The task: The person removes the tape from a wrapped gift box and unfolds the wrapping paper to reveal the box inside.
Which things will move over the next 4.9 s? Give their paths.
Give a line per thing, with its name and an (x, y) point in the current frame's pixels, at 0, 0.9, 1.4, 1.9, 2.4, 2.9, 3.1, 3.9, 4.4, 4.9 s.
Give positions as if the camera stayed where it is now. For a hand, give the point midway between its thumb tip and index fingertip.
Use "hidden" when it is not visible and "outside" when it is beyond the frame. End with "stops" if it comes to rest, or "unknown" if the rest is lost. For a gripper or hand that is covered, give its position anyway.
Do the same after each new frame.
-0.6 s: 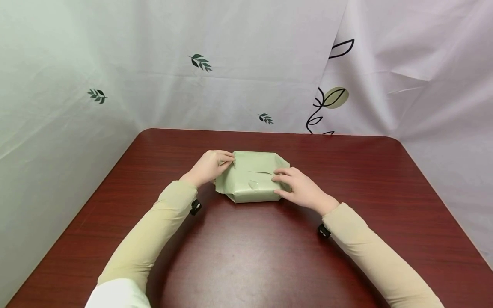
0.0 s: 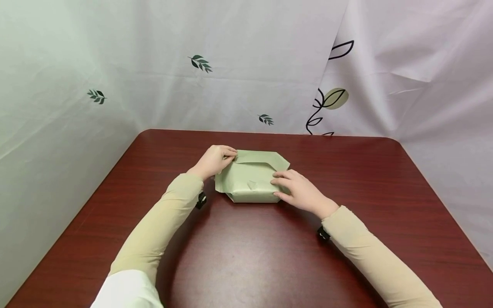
left hand: (233, 156) (232, 147) (227, 135) (232, 151) (227, 160) (232, 150) (234, 149) (237, 159) (238, 164) (234, 184)
right hand: (270, 190) (270, 191) (270, 191) (271, 191) (271, 191) (270, 191) (270, 188) (273, 167) (274, 174) (280, 191)

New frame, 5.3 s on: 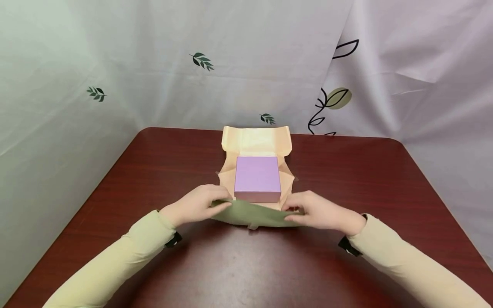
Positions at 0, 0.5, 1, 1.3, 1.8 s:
green and peach wrapping paper: (257, 187) (256, 203) (257, 207) (256, 208) hidden
left hand: (226, 209) (222, 247) (223, 263) (225, 258) unknown
right hand: (282, 222) (286, 257) (290, 274) (287, 272) unknown

